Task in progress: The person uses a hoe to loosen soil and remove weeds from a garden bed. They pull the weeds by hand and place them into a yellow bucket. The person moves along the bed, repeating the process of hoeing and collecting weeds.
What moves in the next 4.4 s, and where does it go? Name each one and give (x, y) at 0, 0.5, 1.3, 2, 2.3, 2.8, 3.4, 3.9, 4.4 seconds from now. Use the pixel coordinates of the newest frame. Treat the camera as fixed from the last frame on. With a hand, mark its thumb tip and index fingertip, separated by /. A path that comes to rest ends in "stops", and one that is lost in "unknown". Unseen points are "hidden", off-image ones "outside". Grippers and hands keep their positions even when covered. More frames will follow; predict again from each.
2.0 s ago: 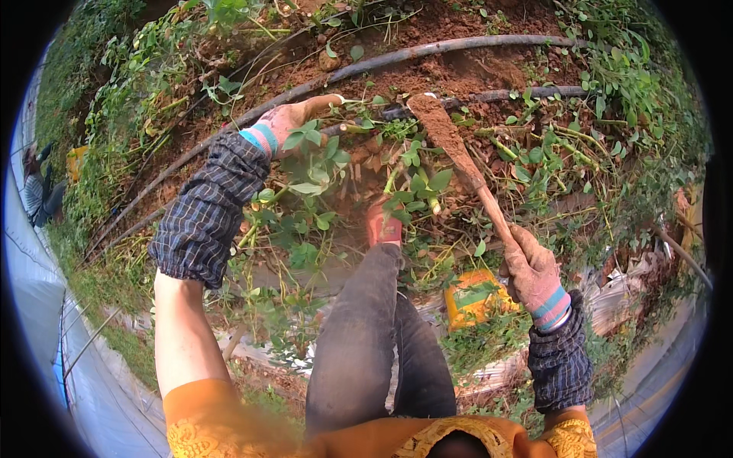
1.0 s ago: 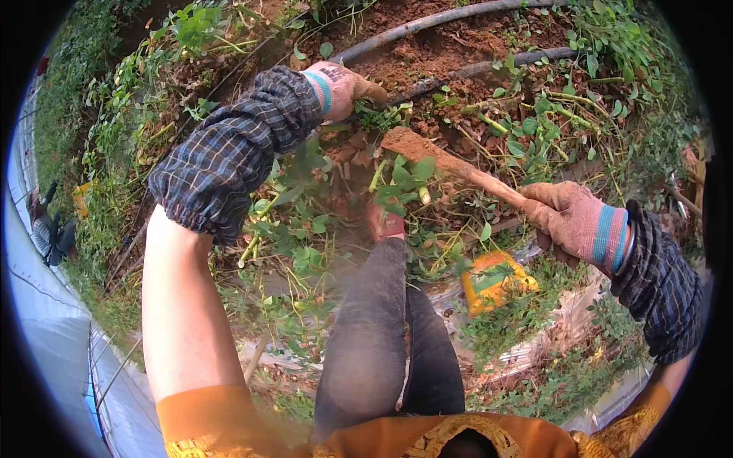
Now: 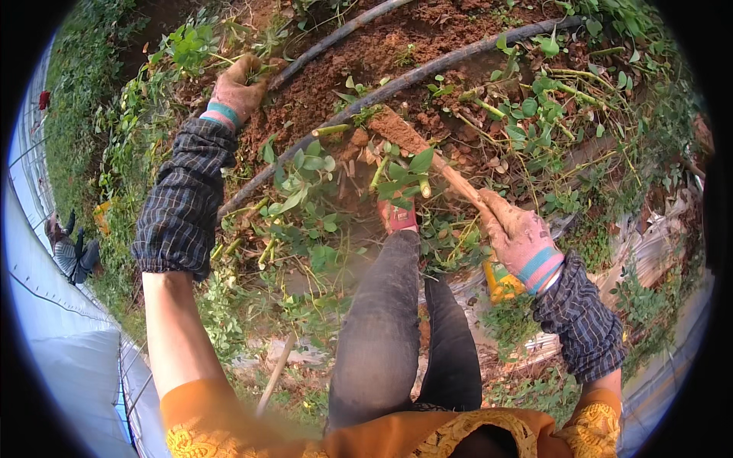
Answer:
small wooden-handled hoe: (441, 167) (408, 140) (477, 37) (586, 29) (623, 166) (601, 336) (570, 356) (576, 370) (571, 367)
small tuft of weeds: (263, 66) (268, 62) (342, 36) hidden hidden hidden hidden (615, 410) (587, 349)
left hand: (264, 78)/(266, 67) (269, 71)/(270, 61) (338, 43)/(326, 36) (190, 176)/(196, 178) (209, 237)/(212, 233) (153, 242)/(167, 231) unknown
right hand: (484, 211)/(481, 189) (445, 183)/(440, 168) (519, 80)/(515, 69) (607, 147)/(620, 114) (605, 233)/(608, 219) (573, 358)/(571, 357) (524, 382)/(526, 379) (537, 387)/(536, 385) (535, 392)/(536, 385)

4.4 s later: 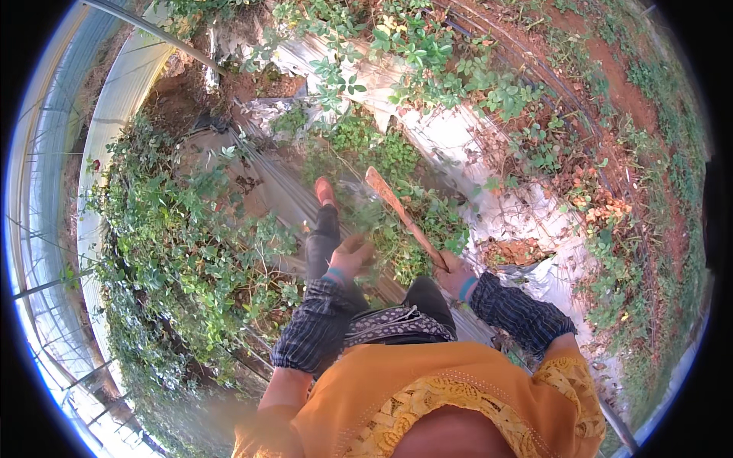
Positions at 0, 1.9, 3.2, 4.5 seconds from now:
small wooden-handled hoe: (405, 218) (306, 171) (316, 163) (314, 168)
left hand: (372, 245)/(365, 236) (320, 161)/(325, 160) (330, 160)/(334, 161) (325, 165)/(331, 168)
right hand: (435, 269)/(437, 259) (373, 145)/(367, 140) (354, 141)/(360, 134) (367, 178)/(365, 173)

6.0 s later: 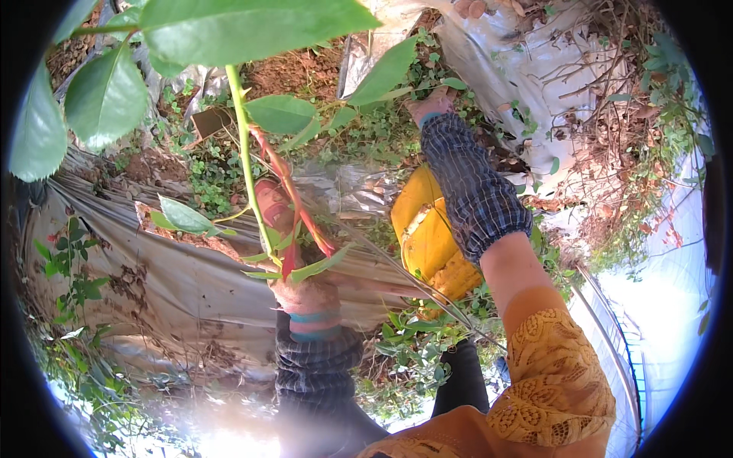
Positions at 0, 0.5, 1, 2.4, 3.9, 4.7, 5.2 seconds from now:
small wooden-handled hoe: (246, 254) (245, 261) (262, 248) (264, 250) (246, 255) (217, 252) (228, 255)
small tuft of weeds: hidden hidden (324, 232) hidden hidden (272, 230) (280, 235)
large handful of green weeds: (410, 114) (332, 174) (423, 113) (354, 151) (420, 172) (284, 130) (265, 136)
left hand: (280, 230)/(289, 212) (275, 233)/(284, 209) (284, 233)/(291, 213) (290, 230)/(303, 212) (281, 236)/(282, 219) (250, 239)/(256, 219) (261, 235)/(267, 219)
right hand: (407, 101)/(418, 84) (356, 161)/(361, 147) (422, 119)/(428, 112) (367, 111)/(360, 112) (423, 170)/(398, 150) (278, 112)/(280, 87) (283, 120)/(278, 119)

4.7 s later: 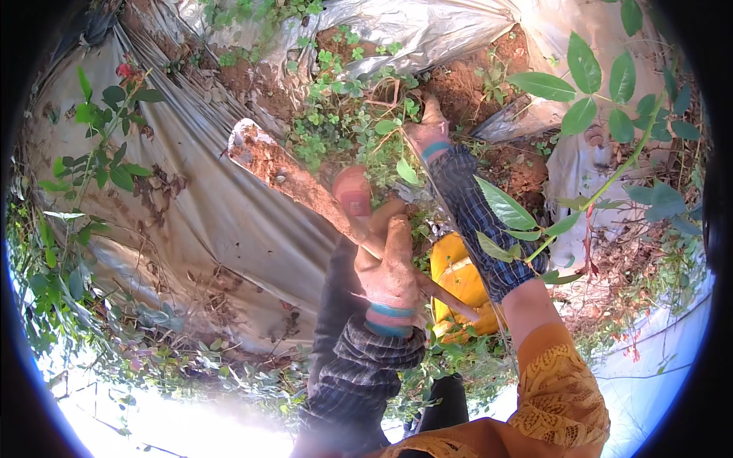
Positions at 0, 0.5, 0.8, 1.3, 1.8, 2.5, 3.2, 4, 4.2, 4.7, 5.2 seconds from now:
small wooden-handled hoe: (338, 216) (337, 224) (348, 229) (383, 232) (357, 236) (334, 226) (343, 224) (356, 221) (347, 230) (376, 233) (370, 227)
small tuft of weeds: (418, 223) (408, 229) (412, 231) hidden hidden (409, 232) (416, 235) (426, 233) (407, 241) (422, 243) hidden
large handful of green weeds: (399, 132) (383, 127) (496, 236) (446, 182) (435, 182) (411, 184) (415, 169) (418, 154) (406, 146) (401, 146) (431, 170)
left hand: (397, 222)/(396, 205) (395, 222)/(394, 208) (392, 220)/(395, 204) (413, 238)/(402, 217) (410, 231)/(401, 217) (389, 222)/(386, 209) (396, 226)/(392, 212) (408, 223)/(403, 210) (391, 227)/(389, 211) (417, 228)/(396, 205) (418, 230)/(396, 205)
right hand: (402, 114)/(415, 94) (408, 124)/(402, 121) (499, 209)/(499, 194) (453, 187)/(457, 181) (428, 184)/(427, 157) (440, 181)/(435, 165) (460, 199)/(443, 173) (442, 149)/(440, 135) (427, 139)/(427, 126) (425, 118)/(421, 111) (450, 132)/(448, 137)

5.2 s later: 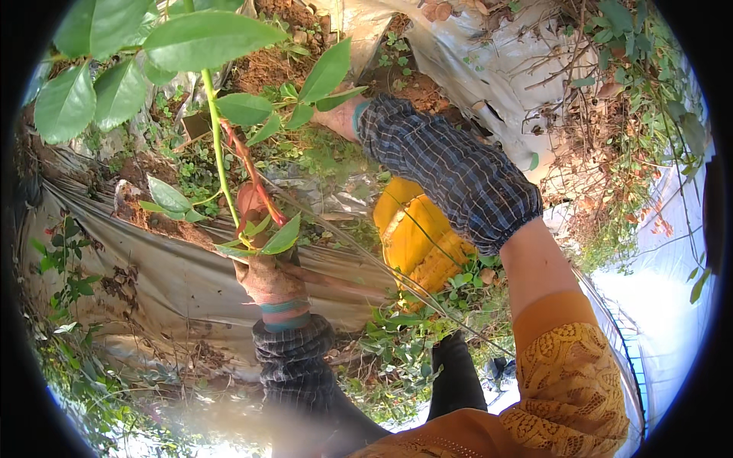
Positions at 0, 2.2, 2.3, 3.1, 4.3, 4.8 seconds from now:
small wooden-handled hoe: (218, 245) (245, 250) (237, 255) (247, 252) (264, 256) (252, 261)
small tuft of weeds: hidden hidden hidden hidden (308, 240) (303, 256)
large handful of green weeds: (321, 149) (483, 281) (490, 280) (475, 296) stops
wispy clump of weeds: hidden hidden hidden hidden (430, 122) (362, 100)
left hand: (256, 228)/(247, 211) (268, 220)/(257, 210) (270, 229)/(253, 217) (276, 231)/(264, 217) (292, 237)/(283, 226) (283, 238)/(280, 224)
right hand: (311, 106)/(313, 110) (451, 288)/(446, 263) (484, 321)/(478, 294) (446, 312)/(442, 316) (487, 164)/(488, 162) (372, 136)/(374, 137)

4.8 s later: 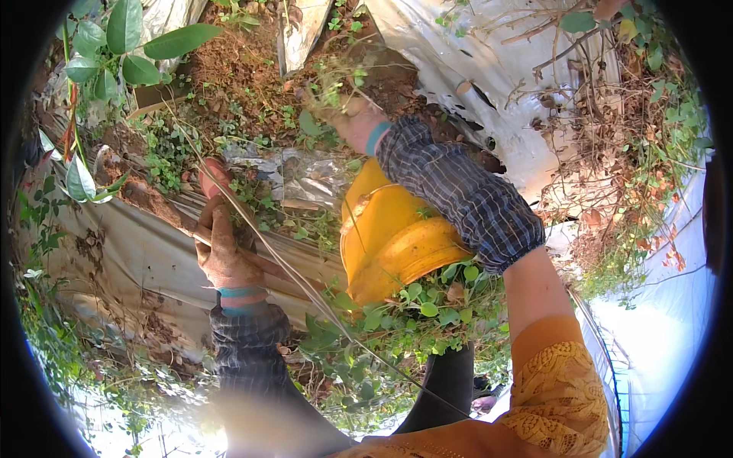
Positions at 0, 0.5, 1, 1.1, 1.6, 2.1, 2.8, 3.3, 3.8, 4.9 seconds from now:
small wooden-handled hoe: (190, 226) (181, 219) (185, 226) (176, 223) (173, 232) (171, 224) (140, 253) (144, 260) (148, 243) (148, 242)
small tuft of weeds: (243, 229) (241, 229) (240, 229) (239, 226) (216, 210) (212, 198) (164, 218) (156, 221) (163, 210) (164, 213)
wispy clump of weeds: (338, 82) (474, 323) (453, 293) (453, 293) hidden hidden hidden hidden hidden hidden
left hand: (222, 206)/(225, 193) (210, 197)/(209, 187) (210, 208)/(208, 200) (210, 207)/(208, 197) (196, 205)/(199, 195) (192, 203)/(193, 195) (144, 226)/(150, 215) (145, 228)/(150, 223) (154, 221)/(157, 213) (153, 220)/(159, 213)
right hand: (339, 116)/(344, 119) (480, 356)/(483, 354) (462, 235)/(458, 209) (377, 134)/(387, 120) (353, 137)/(354, 127) (276, 142)/(273, 128) (301, 119)/(289, 102) (190, 150)/(182, 149) (200, 152)/(198, 154) (207, 136)/(185, 116)

